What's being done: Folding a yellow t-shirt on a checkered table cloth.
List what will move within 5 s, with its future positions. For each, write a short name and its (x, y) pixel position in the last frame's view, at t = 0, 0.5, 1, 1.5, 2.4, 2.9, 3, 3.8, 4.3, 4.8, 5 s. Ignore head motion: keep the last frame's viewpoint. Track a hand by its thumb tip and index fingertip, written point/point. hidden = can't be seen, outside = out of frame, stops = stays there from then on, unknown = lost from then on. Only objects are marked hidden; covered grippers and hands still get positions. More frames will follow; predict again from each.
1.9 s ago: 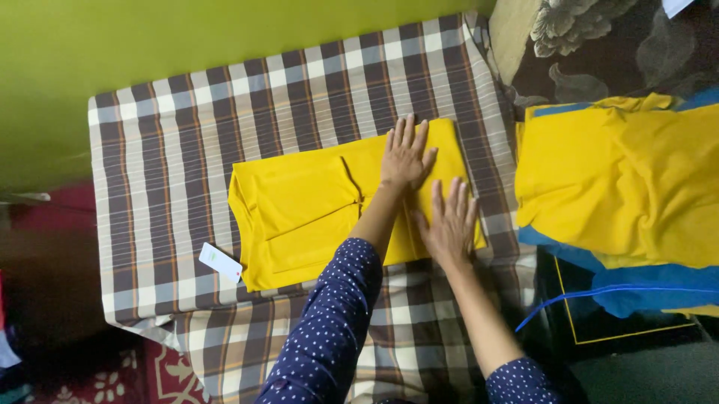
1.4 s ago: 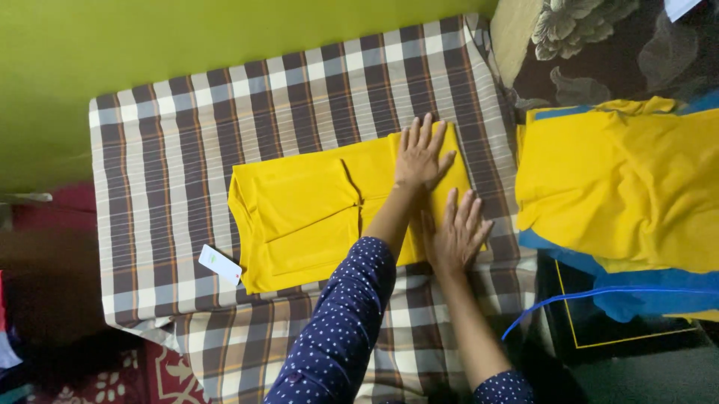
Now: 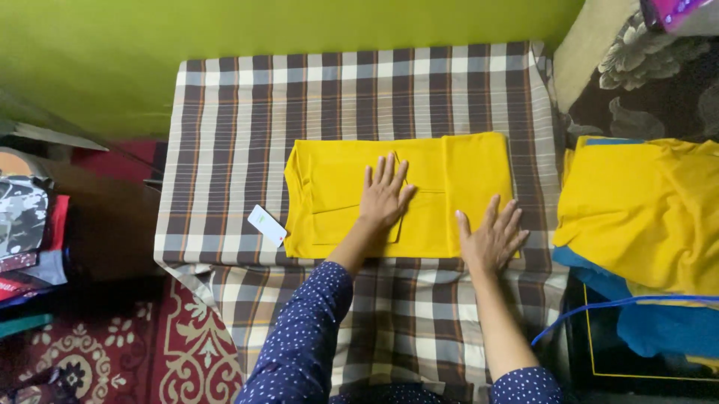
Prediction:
yellow t-shirt with white tag: (401, 198) (401, 198) (401, 198) (401, 198) (401, 198) (418, 197) (417, 195) (436, 199) (459, 201) stops
left hand: (415, 185)/(406, 161) (337, 156)/(315, 139) (429, 154)/(412, 131) (390, 177)/(377, 156) (337, 177)/(322, 155) (337, 154)/(335, 145) (354, 152)/(345, 161) (375, 91)/(376, 131) (459, 158)/(461, 148) (441, 155)/(423, 147) (399, 182)/(384, 184)
right hand: (460, 215)/(498, 197) (461, 214)/(497, 197) (460, 212)/(497, 195) (463, 212)/(498, 195) (368, 208)/(377, 182) (323, 257)/(325, 223) (322, 246)/(323, 217) (403, 176)/(394, 175) (489, 203)/(485, 191) (495, 240)/(523, 233) (518, 189)/(547, 173)

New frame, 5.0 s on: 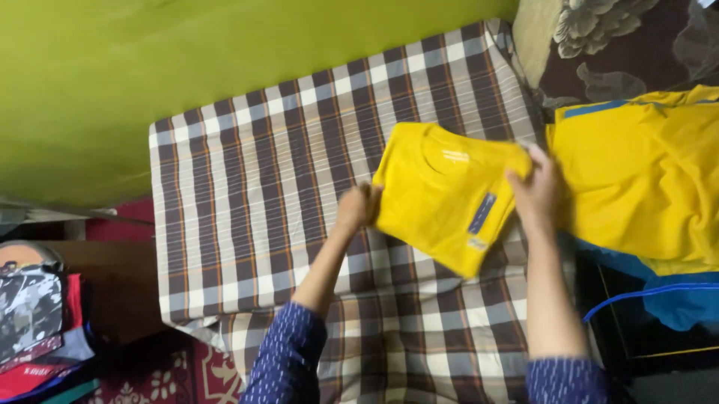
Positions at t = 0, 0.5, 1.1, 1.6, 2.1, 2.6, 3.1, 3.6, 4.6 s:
yellow t-shirt with white tag: (447, 193) (443, 193) (440, 202) (432, 197) (432, 197) (432, 197) (436, 195) (446, 176) (453, 173)
left hand: (383, 189)/(371, 195) (381, 204)/(371, 208) (390, 202)/(376, 195) (439, 182)/(421, 156) (439, 154)/(414, 131) (394, 197)/(368, 178) (382, 192)/(371, 202) (394, 202)/(384, 205) (397, 157)/(382, 154)
right hand: (502, 171)/(527, 148) (495, 224)/(502, 224) (498, 223)/(510, 211) (451, 178)/(464, 157) (439, 182)/(448, 154) (443, 178)/(453, 151) (482, 204)/(519, 198) (506, 183)/(521, 174) (512, 172)/(527, 154)

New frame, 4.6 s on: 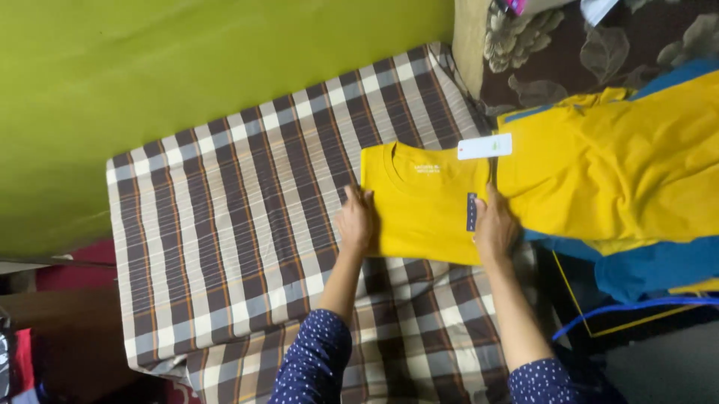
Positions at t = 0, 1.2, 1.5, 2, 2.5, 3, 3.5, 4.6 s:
yellow t-shirt with white tag: (425, 204) (416, 209) (419, 216) (411, 216) stops
left hand: (370, 192)/(355, 189) (381, 196)/(357, 178) (364, 214)/(352, 203) (417, 202)/(405, 175) (384, 252)/(378, 226) (346, 266)/(336, 241) (329, 278)/(319, 254) (364, 191)/(345, 173)
right hand: (478, 198)/(489, 181) (467, 200)/(491, 185) (474, 220)/(492, 204) (429, 206)/(446, 180) (430, 206)/(445, 182) (428, 214)/(438, 187) (425, 220)/(434, 194) (416, 215)/(422, 188)

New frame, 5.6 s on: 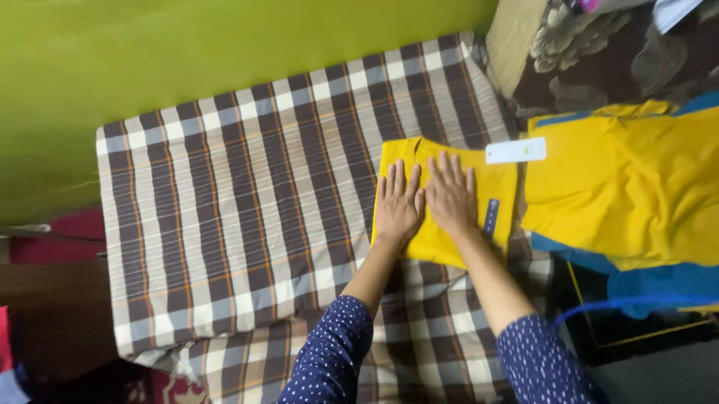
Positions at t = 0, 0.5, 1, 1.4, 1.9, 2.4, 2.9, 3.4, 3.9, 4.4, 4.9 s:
left hand: (423, 190)/(418, 166) (392, 206)/(377, 188) (437, 218)/(431, 188) (435, 178)/(428, 153) (442, 161)/(421, 131) (421, 202)/(396, 175) (420, 216)/(397, 186) (424, 215)/(405, 186) (410, 199)/(392, 174) (390, 185)/(377, 184) (383, 166)/(376, 162)
right hand: (428, 184)/(429, 156) (491, 215)/(512, 197) (445, 207)/(455, 183) (441, 183)/(453, 159) (461, 178)/(481, 156) (461, 179)/(480, 158) (464, 176)/(481, 156) (464, 179)/(481, 156) (472, 195)/(493, 176) (491, 188)/(513, 184) (506, 178)/(520, 182)

